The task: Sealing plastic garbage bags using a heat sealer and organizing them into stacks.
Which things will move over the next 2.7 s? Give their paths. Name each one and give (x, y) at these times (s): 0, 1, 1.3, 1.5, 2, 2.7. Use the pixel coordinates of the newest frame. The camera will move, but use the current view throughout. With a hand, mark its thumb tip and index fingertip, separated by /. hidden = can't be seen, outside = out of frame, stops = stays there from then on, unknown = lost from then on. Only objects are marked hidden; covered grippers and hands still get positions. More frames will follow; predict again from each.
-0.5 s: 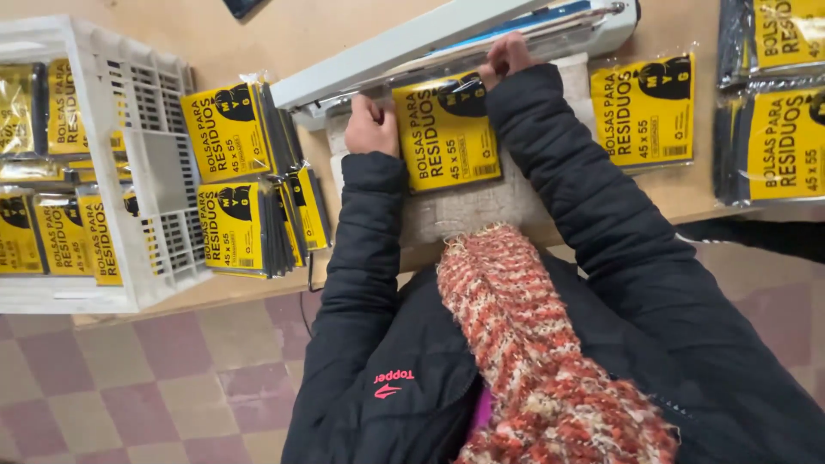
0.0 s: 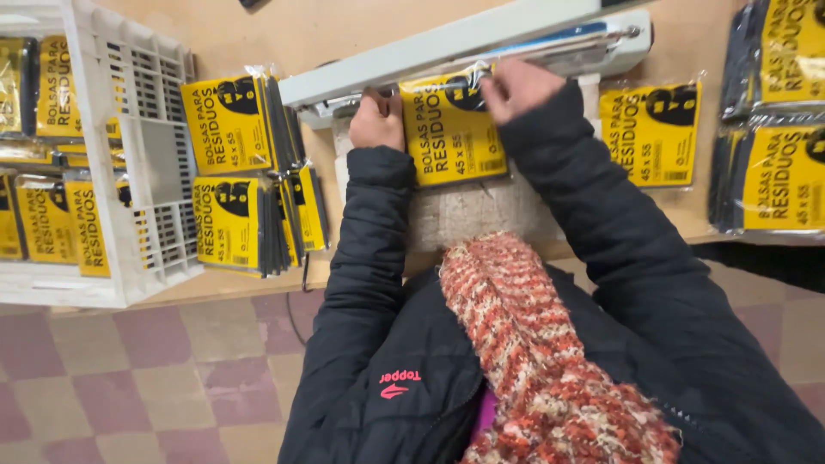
yellow pack of garbage bags: (452, 129) (452, 132) (456, 135) (473, 171) (465, 153) (476, 152)
grey heat sealer with black-handled lever: (458, 45) (447, 64) (454, 63) (484, 89) (457, 91) (473, 69)
left hand: (397, 97)/(384, 109) (448, 238)/(450, 195) (456, 240)/(453, 193) (465, 210)/(431, 172) (450, 161)/(411, 147) (458, 180)/(426, 164)
right hand: (492, 67)/(506, 66) (460, 52)/(494, 26) (472, 52)/(499, 30) (497, 77)/(519, 62) (477, 76)/(500, 58) (508, 147)/(532, 121)

